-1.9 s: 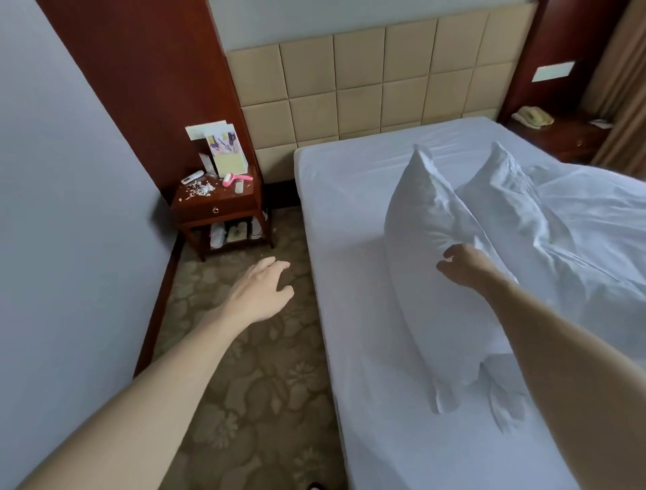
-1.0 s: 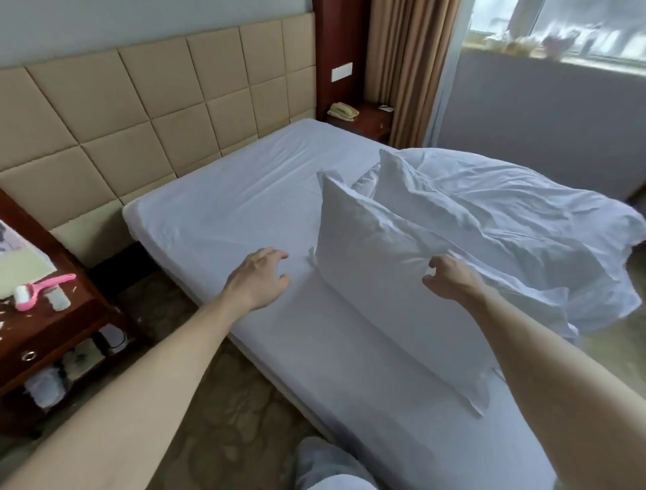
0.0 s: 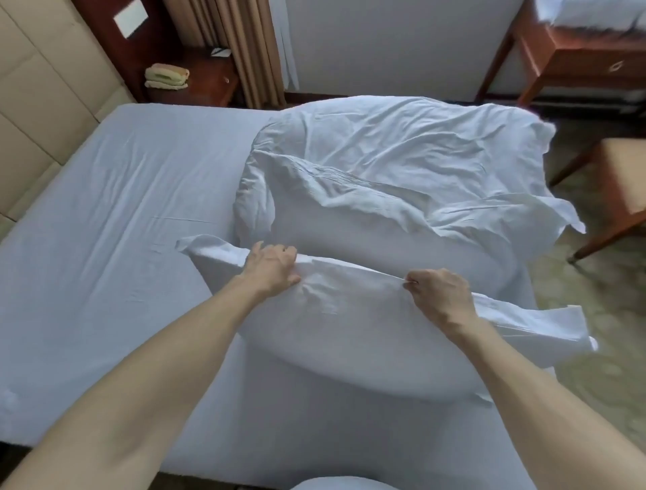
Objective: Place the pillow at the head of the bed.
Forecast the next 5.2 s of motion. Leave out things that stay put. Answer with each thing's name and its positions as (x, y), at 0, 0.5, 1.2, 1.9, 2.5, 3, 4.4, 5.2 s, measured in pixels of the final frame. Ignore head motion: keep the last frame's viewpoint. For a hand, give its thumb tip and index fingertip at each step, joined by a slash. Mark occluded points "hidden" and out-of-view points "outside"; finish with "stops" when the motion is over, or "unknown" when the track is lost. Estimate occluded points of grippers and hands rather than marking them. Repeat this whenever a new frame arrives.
white pillow: (368, 323) (341, 313) (18, 369) outside (58, 253) stops
white pillow: (394, 227) (394, 227) (394, 227) (394, 227) (394, 227) (394, 227) (394, 227) (375, 242)
left hand: (299, 275)/(289, 261) (202, 300)/(184, 298) outside outside outside outside (218, 286)/(230, 257) (327, 184)/(326, 169)
right hand: (408, 280)/(409, 282) (360, 296)/(356, 296) outside outside outside outside (326, 330)/(346, 314) (428, 210)/(435, 193)

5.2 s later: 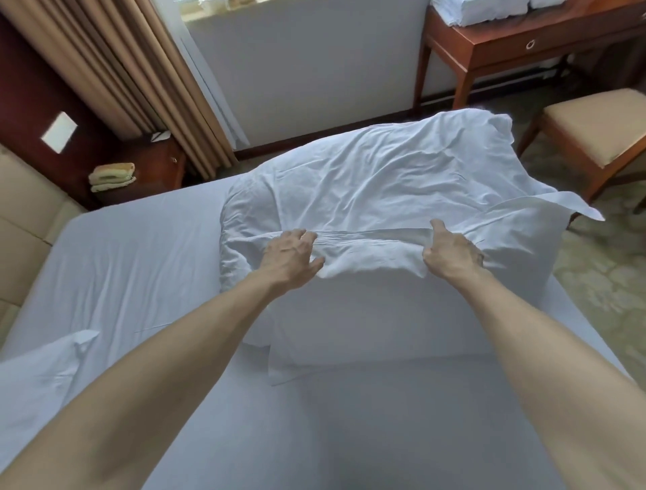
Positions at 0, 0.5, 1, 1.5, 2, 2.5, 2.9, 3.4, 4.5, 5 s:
white pillow: (389, 293) (397, 291) (375, 300) (254, 313) (113, 410) (103, 346) (83, 266) (79, 275) stops
left hand: (321, 256)/(312, 238) (325, 256)/(311, 245) (281, 273)/(262, 267) (65, 353)/(41, 356) outside outside outside outside (64, 334)/(77, 331) (84, 360)/(102, 345)
right hand: (438, 249)/(436, 227) (437, 245)/(439, 245) (412, 232)/(416, 236) (230, 256)/(234, 260) outside outside outside (42, 293)/(55, 283) (118, 325)/(142, 310) (161, 376)/(194, 354)

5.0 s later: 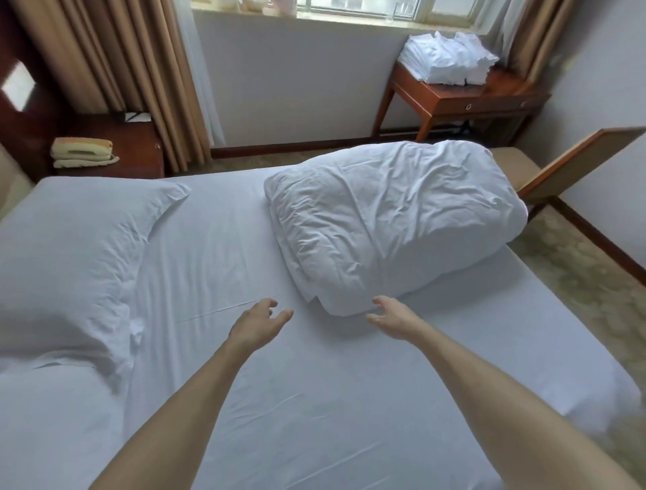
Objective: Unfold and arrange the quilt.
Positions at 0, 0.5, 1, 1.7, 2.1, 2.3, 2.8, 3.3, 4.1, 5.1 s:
white quilt: (394, 217) (394, 217) (394, 217) (394, 217) (394, 222) (388, 226) (395, 221) (417, 216) (437, 276) (434, 341)
left hand: (290, 309)/(275, 303) (376, 321)/(349, 315) (434, 292)/(404, 291) (389, 266)/(354, 258) (371, 261)/(325, 263) (365, 264)/(327, 259) (351, 277)/(339, 273) (384, 279)/(380, 278) (407, 415)/(404, 414) outside
right hand: (367, 316)/(376, 301) (445, 296)/(446, 284) (480, 265)/(479, 258) (443, 245)/(442, 218) (415, 254)/(408, 225) (406, 252)/(400, 230) (427, 242)/(416, 242) (471, 234)/(464, 236) (538, 339)/(523, 337) (531, 452)/(511, 432)

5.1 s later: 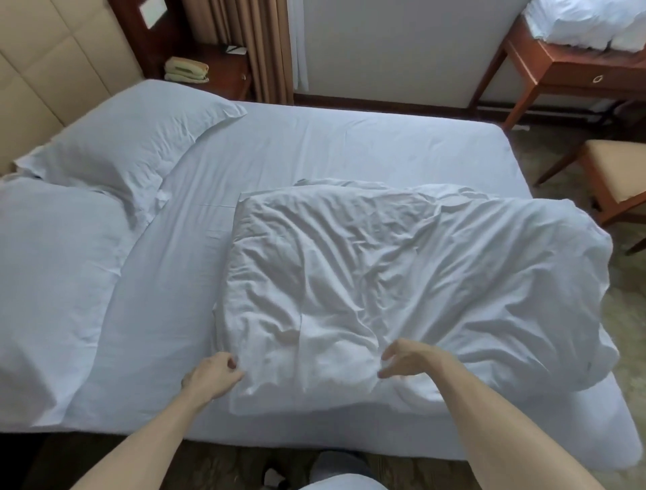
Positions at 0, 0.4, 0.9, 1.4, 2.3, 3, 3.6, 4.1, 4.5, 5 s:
white quilt: (409, 298) (409, 298) (409, 298) (373, 291) (343, 175) (386, 225) (386, 225) (389, 226) (401, 196) (398, 169)
left hand: (242, 370)/(232, 373) (283, 282)/(269, 275) (307, 224)/(292, 210) (268, 240)/(258, 241) (239, 52)/(219, 50) (270, 255)/(256, 252) (317, 283)/(296, 282) (318, 275)/(304, 289) (312, 143)/(311, 141) (324, 175)/(302, 186)
right hand: (380, 375)/(384, 363) (399, 238)/(396, 221) (385, 224)/(396, 194) (387, 230)/(387, 224) (388, 33)/(389, 18) (391, 221)/(394, 221) (448, 280)/(472, 283) (458, 271)/(461, 279) (487, 154)/(487, 150) (420, 188)/(423, 197)

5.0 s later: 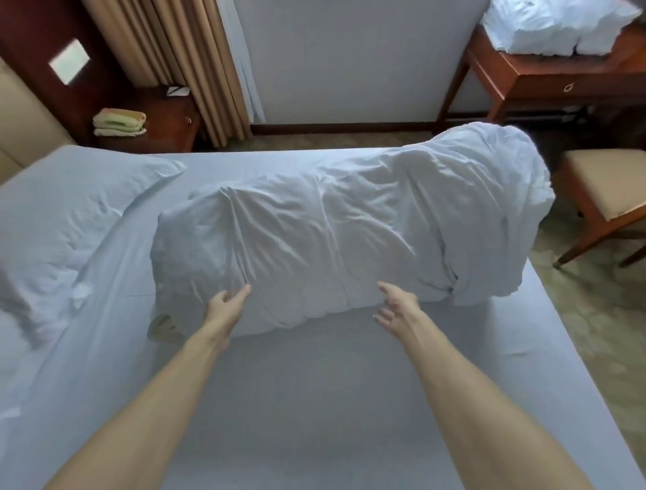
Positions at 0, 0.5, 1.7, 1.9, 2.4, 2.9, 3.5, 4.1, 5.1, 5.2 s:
white quilt: (353, 237) (366, 281) (361, 269) (347, 293) (304, 336) (329, 346) (329, 346) (328, 341) outside outside
left hand: (249, 283)/(227, 291) (228, 322)/(212, 315) (310, 399)/(259, 337) (272, 354)/(262, 339) (210, 294)/(213, 296) (227, 422)/(204, 384) outside (187, 446)/(203, 457) outside outside
right hand: (373, 285)/(381, 290) (372, 332)/(374, 327) (360, 320)/(365, 319) (355, 307)/(366, 302) (360, 292)/(353, 284) (406, 415)/(409, 405) outside (394, 435)/(377, 434) outside outside

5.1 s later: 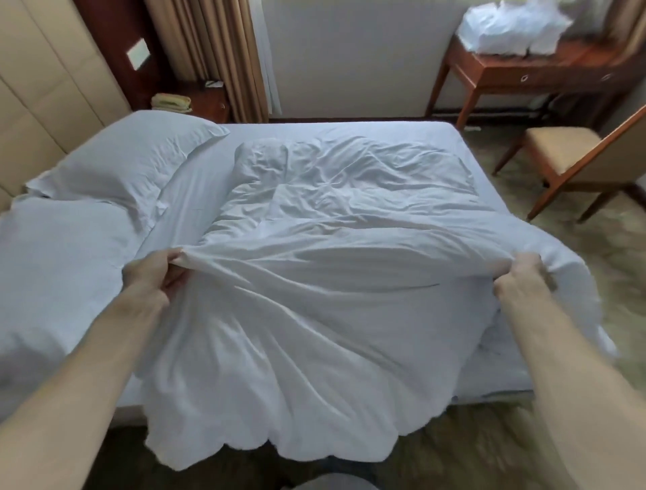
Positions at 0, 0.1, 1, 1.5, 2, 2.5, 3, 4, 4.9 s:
white quilt: (348, 288) (351, 304) (346, 245) stops
left hand: (186, 255)/(183, 252) (188, 275)/(182, 275) (424, 367)/(422, 369) (586, 350)/(570, 350) outside (632, 199)/(623, 203) (550, 152)/(548, 157) (468, 133)/(465, 155) (440, 145)/(454, 158)
right hand: (517, 256)/(524, 261) (513, 267)/(524, 270) outside outside outside outside (612, 113)/(604, 115) (461, 91)/(454, 96) (394, 135)/(389, 146)

